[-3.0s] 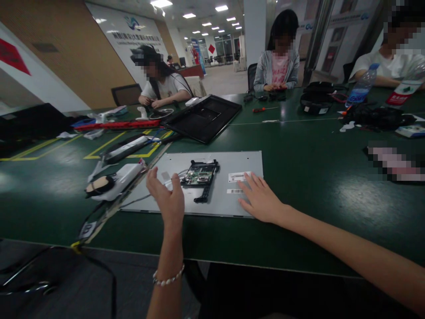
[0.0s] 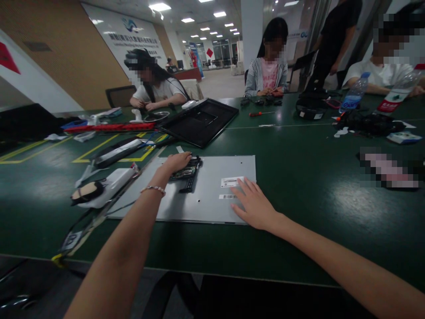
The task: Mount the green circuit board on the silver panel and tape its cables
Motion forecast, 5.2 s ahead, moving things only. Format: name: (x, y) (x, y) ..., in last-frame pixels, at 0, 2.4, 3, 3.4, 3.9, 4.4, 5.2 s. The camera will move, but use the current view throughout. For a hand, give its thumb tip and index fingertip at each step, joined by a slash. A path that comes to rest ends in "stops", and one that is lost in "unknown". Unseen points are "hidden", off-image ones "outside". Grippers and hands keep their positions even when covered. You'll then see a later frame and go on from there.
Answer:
silver panel: (191, 188) (221, 194) (240, 197) (241, 197) (262, 198) (277, 198) (284, 199)
green circuit board in black bracket: (184, 171) (206, 177) (219, 179) (220, 179) (239, 178) (252, 177) (262, 176)
left hand: (191, 156)/(191, 155) (179, 169)/(169, 173) (185, 172)/(178, 177) (185, 173)/(178, 178) (198, 171)/(191, 177) (212, 172)/(204, 179) (218, 171)/(212, 178)
right hand: (231, 206)/(231, 188) (293, 159)/(288, 157) (306, 164)/(303, 157) (307, 164)/(303, 159) (322, 160)/(317, 157) (330, 161)/(325, 161) (316, 169)/(319, 158)

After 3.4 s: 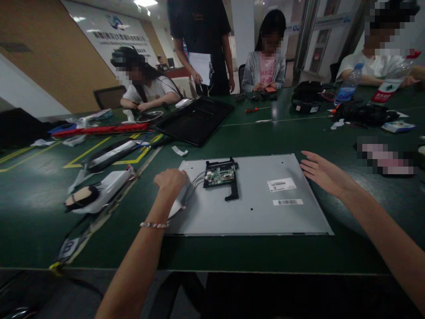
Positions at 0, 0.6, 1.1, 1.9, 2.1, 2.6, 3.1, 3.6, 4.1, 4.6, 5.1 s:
silver panel: (242, 193) (264, 192) (279, 192) (286, 191) (289, 193) stops
green circuit board in black bracket: (220, 176) (239, 174) (252, 172) (262, 170) (262, 170) (265, 172) (284, 185) (286, 186) (289, 191) stops
long white tape strip: (180, 152) (180, 152) (180, 152) (180, 152) (180, 152) (180, 152) (180, 152) (180, 152) (180, 152) (183, 150) (203, 158)
left hand: (183, 172)/(176, 178) (197, 170)/(190, 176) (211, 170)/(203, 177) (217, 168)/(211, 176) (218, 168)/(211, 176) (218, 169)/(212, 177) (217, 168)/(211, 176) (215, 173)/(211, 179) (211, 172)/(207, 178) (181, 152)/(183, 153) (213, 162)/(215, 163)
right hand: (307, 156)/(302, 152) (322, 152)/(316, 149) (329, 152)/(323, 152) (315, 160)/(318, 150) (290, 174)/(288, 148) (276, 183)/(267, 145) (295, 198)/(287, 160) (298, 201)/(289, 164) (299, 204)/(291, 167) (304, 184)/(298, 160) (303, 181)/(297, 161)

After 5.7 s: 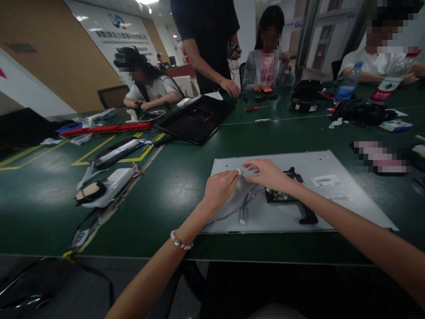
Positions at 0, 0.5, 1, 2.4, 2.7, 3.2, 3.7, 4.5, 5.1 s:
long white tape strip: (238, 172) (231, 171) (234, 176) (234, 176) (235, 178) (241, 174) (251, 187) (253, 195) (254, 196)
short white tape strip: (244, 169) (278, 163) (285, 168) stops
left hand: (237, 176)/(237, 176) (233, 182)/(234, 186) (274, 199)/(275, 178) (237, 165)/(240, 158) (234, 172)/(237, 163) (241, 168)/(241, 169) (253, 182)/(254, 182) (251, 192)/(252, 191) (254, 200)/(252, 194)
right hand: (248, 177)/(240, 169) (273, 163)/(268, 164) (288, 167)/(282, 169) (289, 168)/(282, 167) (290, 168)/(283, 167) (288, 168)/(279, 165) (263, 203)/(254, 201) (262, 204)/(257, 206) (262, 257)/(256, 213)

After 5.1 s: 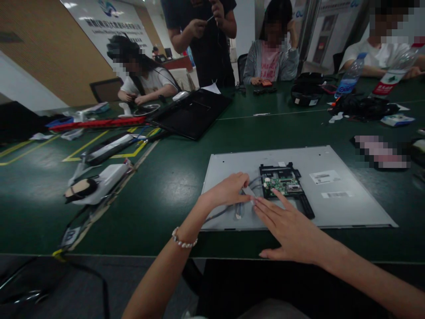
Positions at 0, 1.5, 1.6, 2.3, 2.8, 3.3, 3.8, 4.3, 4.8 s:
silver panel: (282, 188) (265, 184) (257, 184) (218, 183) (194, 180) (186, 181) stops
green circuit board in black bracket: (282, 183) (262, 181) (255, 182) (219, 180) (194, 178) (186, 177) (182, 169) (174, 162) (175, 164)
long white tape strip: (250, 193) (230, 187) (223, 188) (190, 186) (166, 183) (156, 180) (188, 147) stops
short white tape strip: (282, 164) (266, 162) (260, 163) (228, 161) (205, 159) (197, 158) (191, 153) (187, 146) (183, 140)
left hand: (250, 198)/(248, 191) (192, 184)/(179, 173) (188, 186)/(172, 175) (170, 194)/(140, 187) (170, 195)/(142, 187) (178, 193)/(157, 180) (200, 177)/(193, 165) (195, 168)/(186, 159) (156, 174)/(155, 177)
right hand: (257, 256)/(252, 211) (350, 180)/(340, 168) (337, 184)/(329, 170) (272, 221)/(263, 191) (234, 218)/(232, 189) (221, 216)/(222, 189) stops

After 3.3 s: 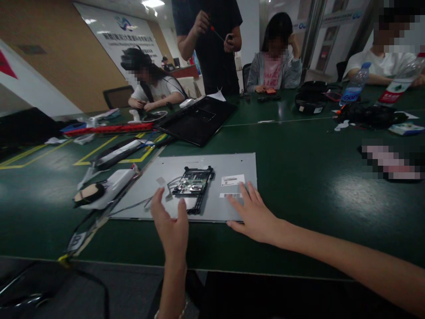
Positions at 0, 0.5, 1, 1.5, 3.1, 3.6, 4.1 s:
silver panel: (193, 187) (193, 186) (193, 186) (193, 186) (193, 186) (200, 188) (205, 189)
green circuit board in black bracket: (193, 183) (188, 175) (181, 167) (182, 169) (182, 169) (187, 170) (192, 171)
long white tape strip: (163, 185) (193, 152) stops
short white tape strip: (205, 167) (199, 161) (196, 153) (189, 147) stops
left hand: (185, 200)/(165, 187) (206, 184)/(200, 171) (201, 174)/(193, 165) (164, 180)/(162, 182) (175, 155)/(170, 150) unknown
right hand: (227, 225)/(228, 197) (226, 225)/(228, 197) (225, 225)/(229, 197) (226, 224)/(229, 196) (229, 223)/(229, 195) (242, 199)/(243, 178) (270, 163)/(269, 156)

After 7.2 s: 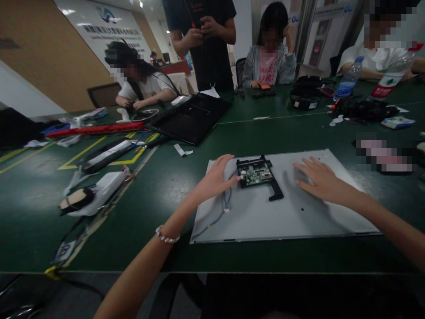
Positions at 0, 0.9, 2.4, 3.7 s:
green circuit board in black bracket: (255, 174) (278, 186) stops
short white tape strip: (179, 149) (179, 149) (179, 147) (286, 166)
left hand: (237, 179)/(234, 158) (266, 206)/(265, 165) (184, 155)/(188, 153) (278, 168)/(276, 172)
right hand: (298, 182)/(294, 166) (294, 182)/(290, 160) (290, 195)/(282, 171) (290, 195)/(287, 165)

